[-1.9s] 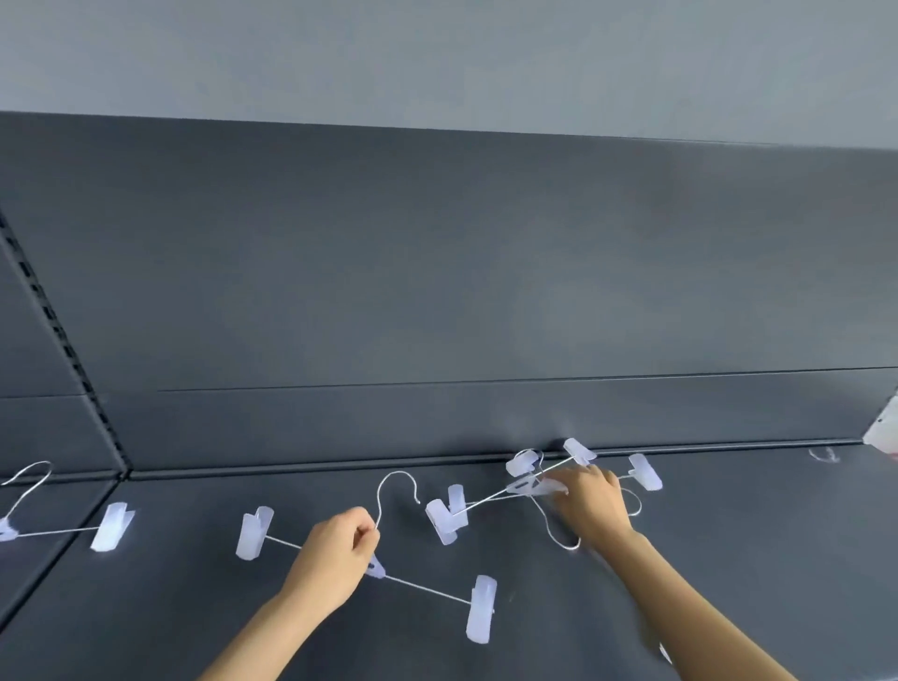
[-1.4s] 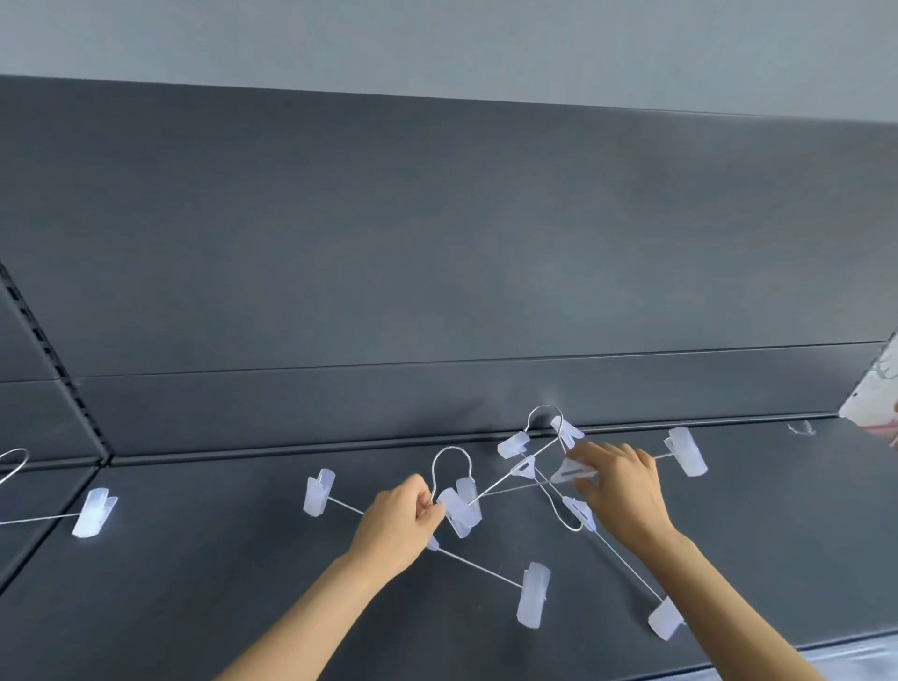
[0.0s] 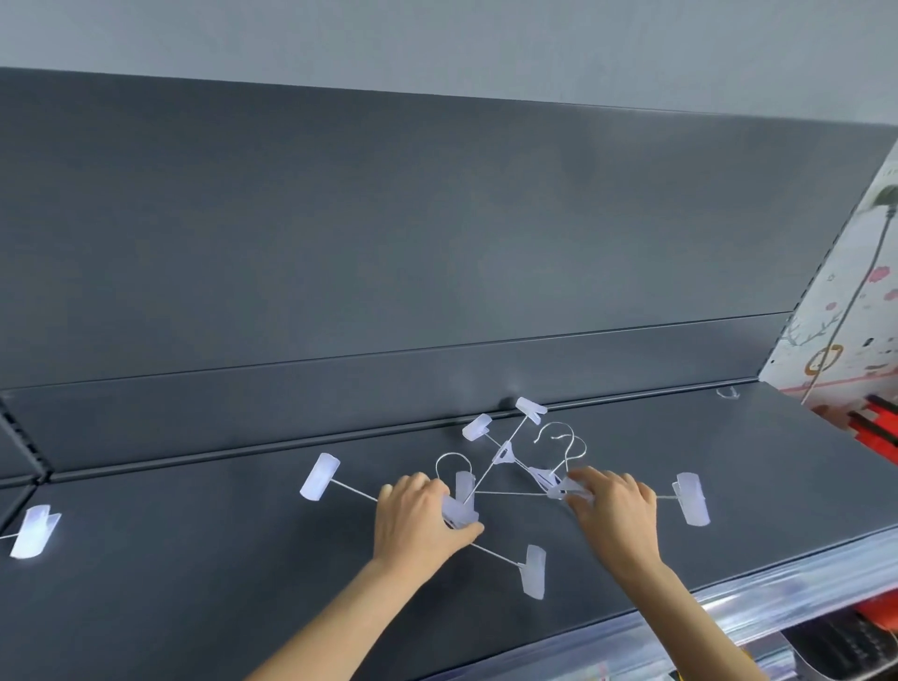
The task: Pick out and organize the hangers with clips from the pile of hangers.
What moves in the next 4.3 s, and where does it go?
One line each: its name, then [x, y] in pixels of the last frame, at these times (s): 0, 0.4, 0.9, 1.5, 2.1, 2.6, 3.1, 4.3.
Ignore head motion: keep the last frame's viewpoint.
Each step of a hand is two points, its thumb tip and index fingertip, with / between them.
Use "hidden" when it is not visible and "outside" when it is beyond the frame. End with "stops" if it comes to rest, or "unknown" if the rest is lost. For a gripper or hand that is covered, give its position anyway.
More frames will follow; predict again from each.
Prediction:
wire hanger with translucent clips: [429, 527] [405, 508] [306, 532] outside outside outside outside outside
wire hanger with translucent clips: [575, 489] [600, 477] [494, 470] [162, 508] outside stops
left hand: [480, 514]/[447, 495] [467, 501]/[431, 468] [297, 498]/[314, 495] outside outside outside outside outside
right hand: [575, 485]/[569, 467] [602, 480]/[599, 464] [492, 478]/[487, 459] [141, 518]/[106, 532] outside outside outside outside

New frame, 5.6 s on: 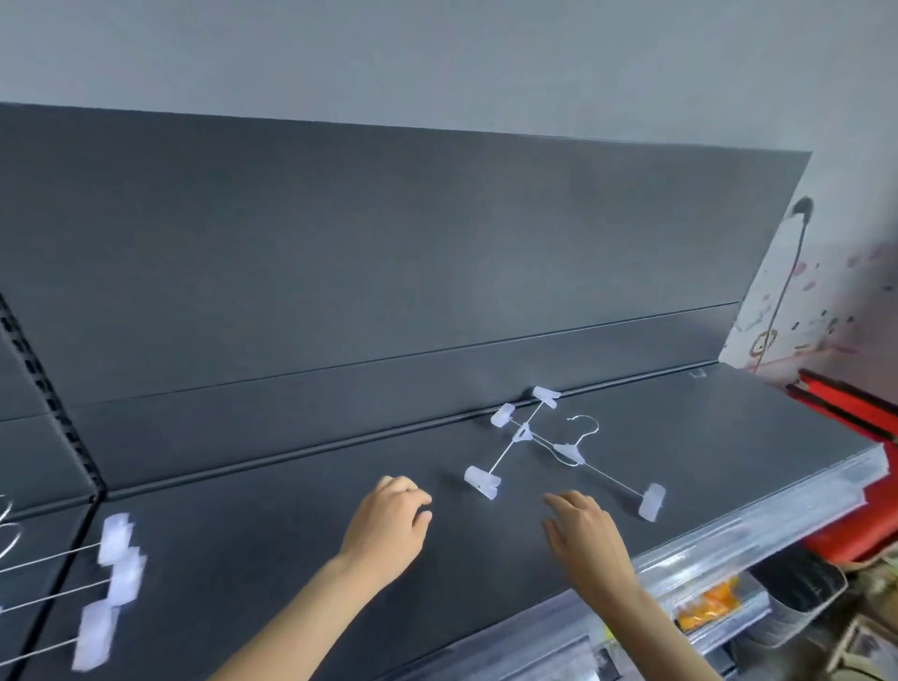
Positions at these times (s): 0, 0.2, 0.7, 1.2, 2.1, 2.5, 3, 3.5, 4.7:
wire hanger with translucent clips: [522, 434] [522, 434] [528, 432] [498, 425] [17, 641] outside outside outside outside
wire hanger with translucent clips: [568, 454] [568, 454] [575, 448] [609, 439] [301, 568] outside outside outside outside
left hand: [427, 495]/[433, 483] [486, 471]/[486, 473] [518, 442]/[513, 447] [487, 424]/[485, 438] [0, 643]/outside outside outside outside outside
right hand: [554, 527]/[547, 511] [602, 485]/[590, 471] [577, 443]/[600, 453] [601, 437]/[621, 450] [301, 579]/[297, 580] outside outside outside outside

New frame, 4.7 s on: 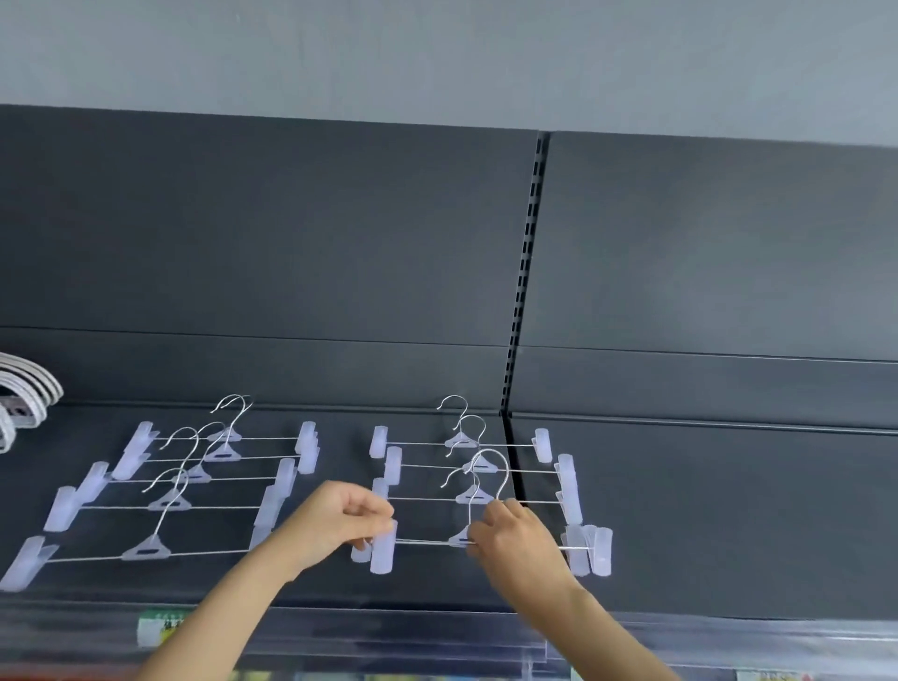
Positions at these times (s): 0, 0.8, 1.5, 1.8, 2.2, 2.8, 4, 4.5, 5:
wire hanger with translucent clips: [480, 465] [480, 465] [480, 465] [480, 465] [480, 465] [462, 465] [455, 470] stops
wire hanger with translucent clips: [490, 541] [468, 567] stops
wire hanger with translucent clips: [463, 539] [445, 537] [475, 527] [473, 530] [470, 529] [470, 529] [468, 528] [459, 529] [459, 529]
left hand: [391, 521]/[396, 516] [354, 537]/[349, 559] [357, 533]/[375, 544] [355, 534]/[365, 543] [369, 475]/[365, 459] [371, 467]/[374, 461] [365, 535]/[363, 525] [378, 517]/[351, 524] [376, 506]/[357, 487]
right hand: [481, 595]/[486, 578] [572, 524]/[564, 526] [579, 517]/[570, 520] [573, 521]/[567, 520] [570, 468]/[573, 487] [561, 475]/[570, 485] [561, 514]/[568, 512] [573, 526]/[572, 510] [571, 526]/[570, 503]

